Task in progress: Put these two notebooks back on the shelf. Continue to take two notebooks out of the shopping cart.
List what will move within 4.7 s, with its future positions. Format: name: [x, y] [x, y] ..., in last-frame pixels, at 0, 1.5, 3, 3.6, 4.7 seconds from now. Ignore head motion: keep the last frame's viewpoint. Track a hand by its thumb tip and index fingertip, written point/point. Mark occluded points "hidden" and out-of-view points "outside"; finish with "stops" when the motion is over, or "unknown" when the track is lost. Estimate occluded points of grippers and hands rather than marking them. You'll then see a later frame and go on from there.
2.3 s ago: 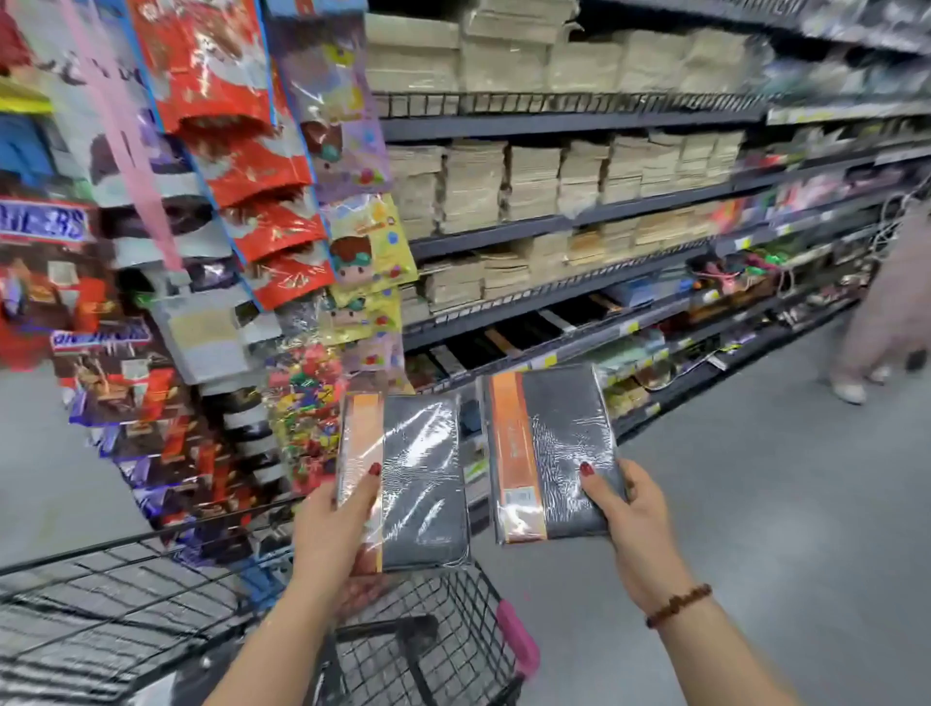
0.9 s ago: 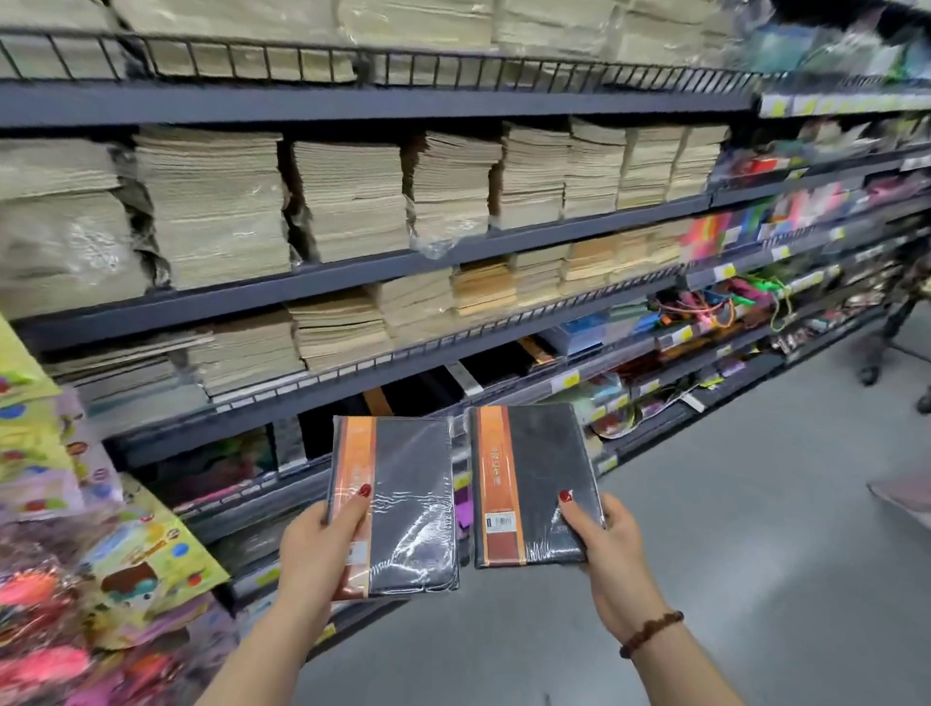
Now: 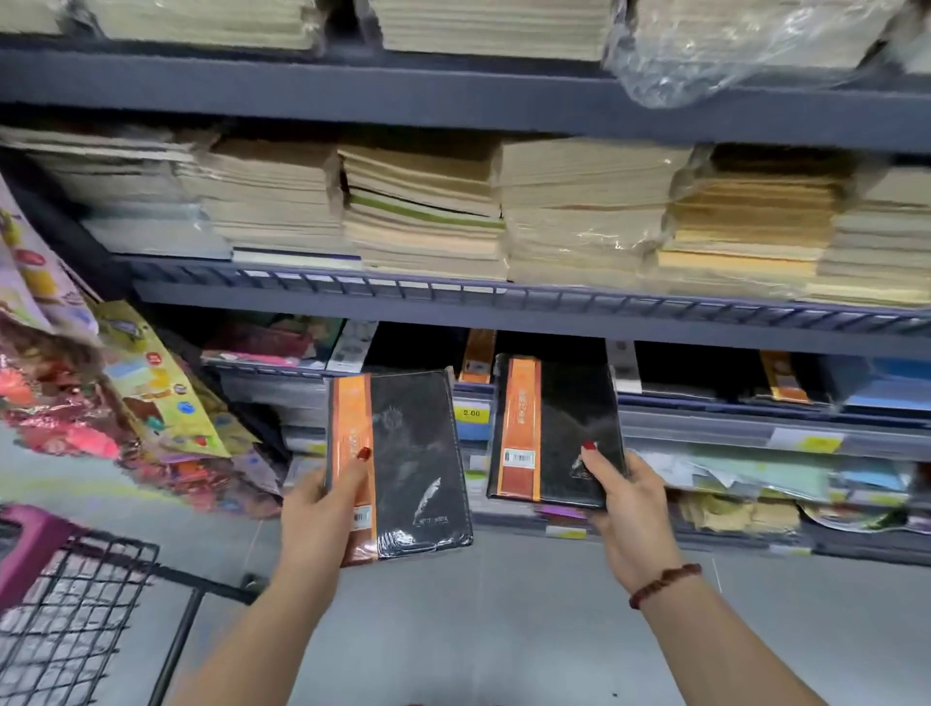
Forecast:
black notebook with orange band: [557, 431] [513, 351] hidden hidden hidden
black notebook with orange band: [399, 463] [388, 429] [491, 370] [509, 356] [507, 386]
left hand: [365, 458]/[372, 469] [368, 424]/[367, 444] [478, 403]/[465, 357] [480, 380]/[462, 337] outside/[2, 453]
right hand: [578, 447]/[577, 446] [500, 386]/[505, 361] [520, 402]/[528, 371] [526, 381]/[534, 361] [186, 509]/[191, 403]

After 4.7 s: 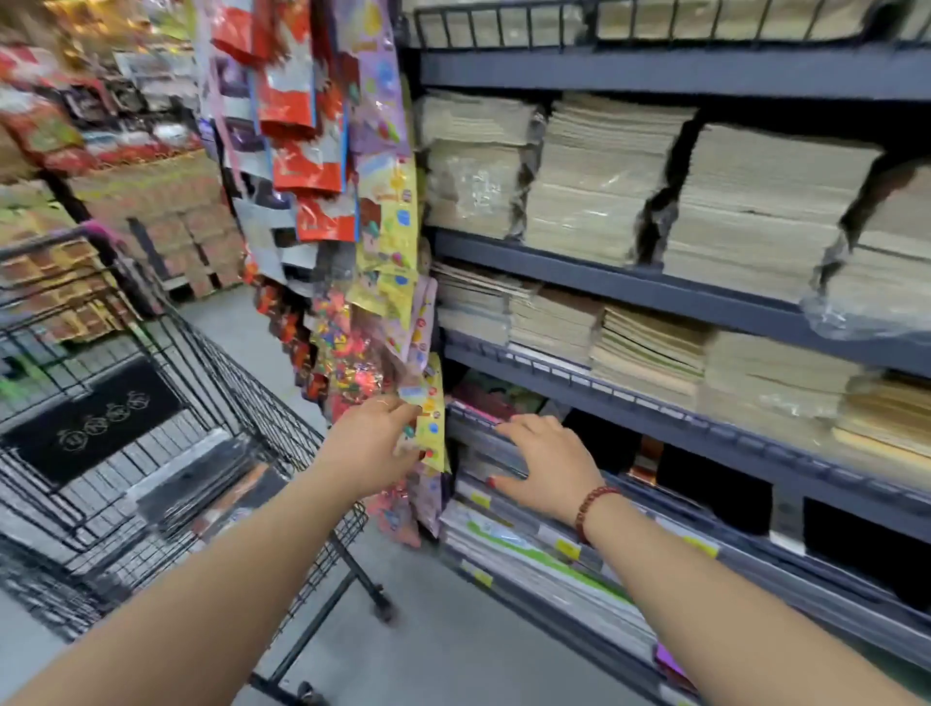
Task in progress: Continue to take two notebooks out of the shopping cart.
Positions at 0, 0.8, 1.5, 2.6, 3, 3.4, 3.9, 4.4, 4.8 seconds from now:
black notebook with orange band: [240, 502] [240, 502] [240, 502] [240, 502] [242, 501] [249, 508] [213, 468] [185, 470] [184, 469]
black notebook with orange band: hidden hidden hidden hidden hidden [207, 494] [207, 494] [245, 504] [260, 514]
left hand: [419, 452]/[415, 414] outside [40, 417]/[53, 383] [161, 465]/[182, 450] [186, 484]/[206, 469] [186, 489]/[205, 472] [197, 463]/[201, 464] [176, 459]/[174, 465] [178, 458]/[172, 466]
right hand: [486, 474]/[495, 422] [43, 485]/[87, 426] [106, 410]/[137, 379] [205, 487]/[232, 481] [223, 508]/[263, 515] [239, 520]/[261, 525] [220, 485]/[230, 479] [243, 497]/[252, 499] [231, 513]/[264, 528]

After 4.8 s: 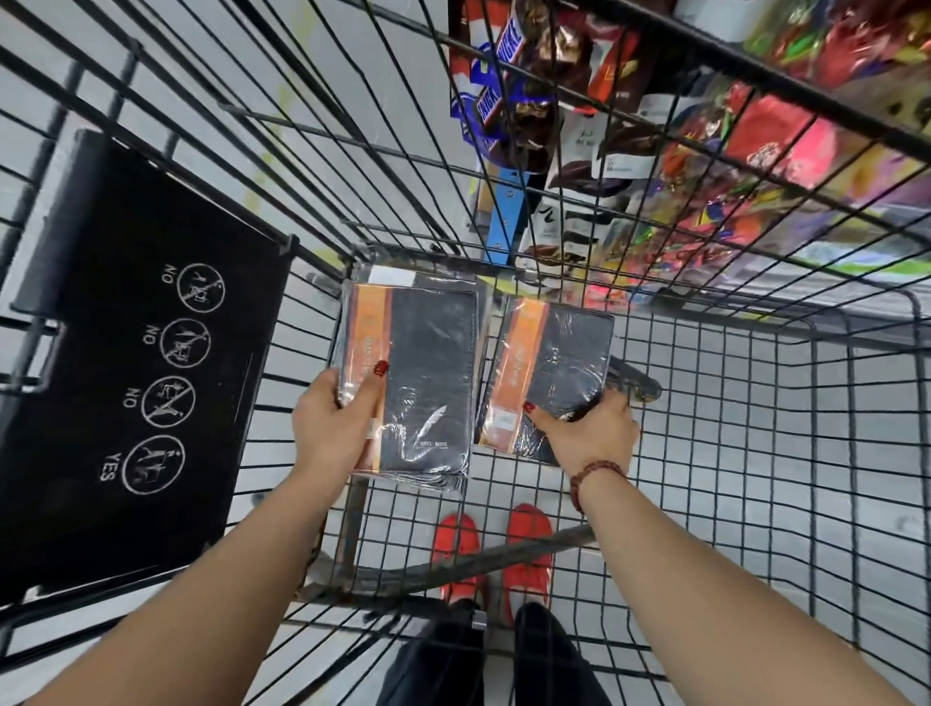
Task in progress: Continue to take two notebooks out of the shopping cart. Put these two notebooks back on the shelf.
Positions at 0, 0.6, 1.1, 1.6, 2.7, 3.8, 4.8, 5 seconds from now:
black notebook with orange band: [409, 380] [412, 377] [497, 407] hidden hidden outside outside outside
black notebook with orange band: [545, 380] [583, 390] [844, 461] hidden hidden outside outside outside
left hand: [380, 365]/[375, 383] [379, 360]/[374, 379] [428, 364]/[412, 397] unknown
right hand: [528, 405]/[592, 400] [606, 408]/[633, 390] [928, 529]/outside unknown

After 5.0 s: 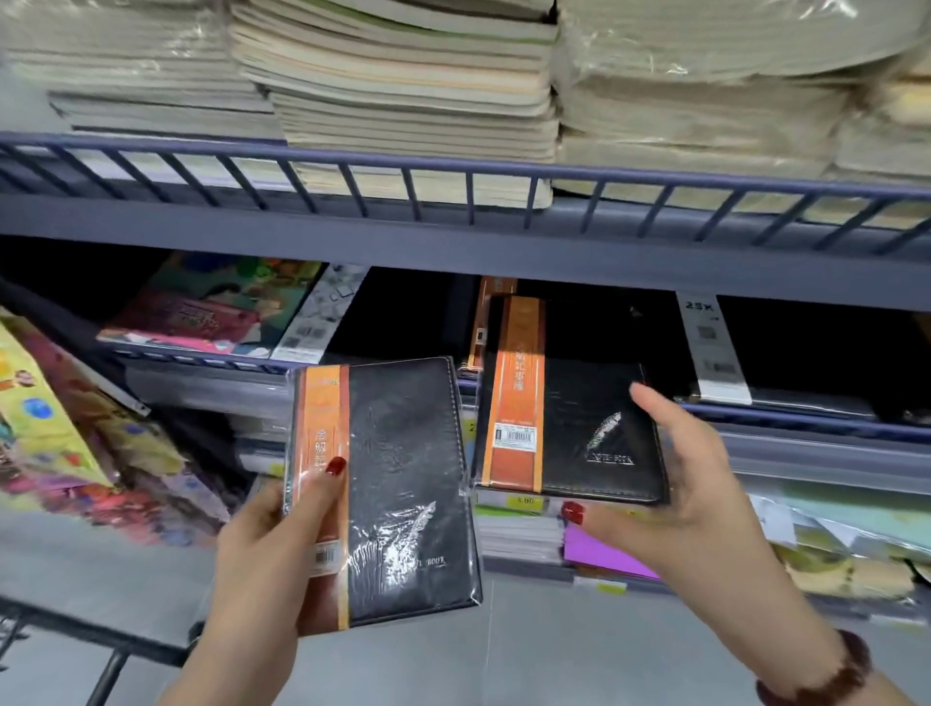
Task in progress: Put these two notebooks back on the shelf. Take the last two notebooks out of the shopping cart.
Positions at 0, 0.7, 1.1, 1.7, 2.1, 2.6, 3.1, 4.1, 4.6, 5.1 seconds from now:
black notebook with orange band: [383, 492] [364, 473] [377, 441] [515, 378] [526, 351] [516, 334] [513, 339] [513, 339] hidden hidden
black notebook with orange band: [570, 400] [530, 330] [533, 327] hidden hidden hidden hidden hidden hidden hidden
left hand: [336, 463]/[340, 486] [305, 448]/[314, 475] [320, 424]/[329, 450] [482, 444]/[425, 372] [478, 411]/[463, 336] [473, 364]/[459, 309] [390, 389]/[374, 323] unknown
right hand: [559, 525]/[611, 392] [530, 369]/[552, 327] [536, 375]/[558, 331] [568, 405]/[582, 362] [546, 410]/[594, 338] [542, 363]/[600, 291] [556, 418]/[574, 336] unknown

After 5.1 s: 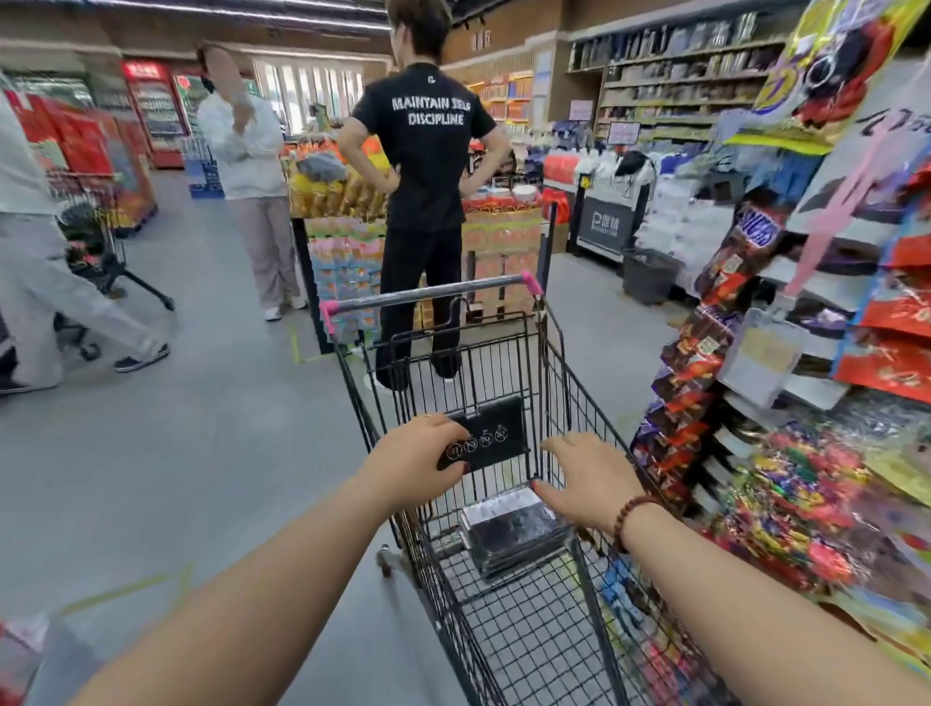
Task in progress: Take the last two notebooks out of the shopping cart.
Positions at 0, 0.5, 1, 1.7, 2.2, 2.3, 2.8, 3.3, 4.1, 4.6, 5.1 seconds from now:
black diary with white band: [514, 527] [514, 527] [514, 527] [514, 527] [517, 529] [517, 532] [524, 560] [550, 595] [557, 608] [567, 595] [566, 571]
black diary with white band: hidden hidden hidden hidden hidden hidden [514, 497] [513, 516] [519, 534] [524, 523] [525, 473]
left hand: [468, 455]/[472, 424] [434, 406]/[444, 388] [456, 417]/[470, 408] [500, 470]/[509, 464] [498, 507]/[506, 497] [497, 510]/[506, 495] [502, 522]/[514, 506] [501, 512]/[510, 498] [525, 535]/[505, 524] [521, 518]/[512, 499] [516, 455]/[524, 442]
right hand: [525, 474]/[536, 435] [475, 422]/[495, 405] [500, 439]/[516, 439] [532, 487]/[537, 500] [515, 513]/[542, 540] [514, 512]/[534, 545] [520, 552]/[527, 560] [569, 577]/[560, 596] [578, 595]/[565, 608] [595, 590]/[582, 595] [589, 557]/[566, 572]

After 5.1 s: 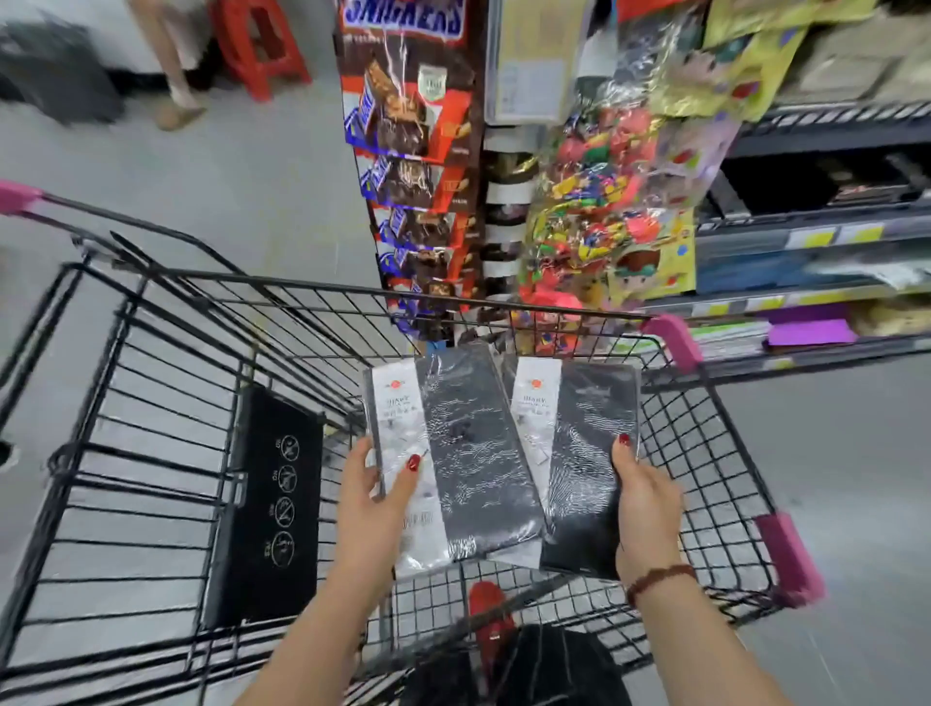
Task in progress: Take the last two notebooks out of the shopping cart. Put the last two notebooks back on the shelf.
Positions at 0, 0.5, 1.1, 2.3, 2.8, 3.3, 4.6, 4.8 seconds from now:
black diary with white band: [570, 464] [795, 591] outside outside [897, 230] [781, 235] [774, 189] [773, 189]
black diary with white band: [452, 459] [626, 517] outside outside [865, 263] [781, 296] [775, 305] [776, 304]
left hand: [416, 458]/[386, 430] [564, 491]/[539, 421] outside [924, 264]/[884, 242] [846, 265]/[813, 254] [762, 306]/[736, 297] [741, 316]/[729, 296] [742, 313]/[728, 291]
right hand: [613, 437]/[604, 472] [895, 570]/[846, 598] outside outside [923, 194]/[902, 236] [814, 204]/[806, 230] [773, 215]/[767, 201] [772, 212]/[764, 198]

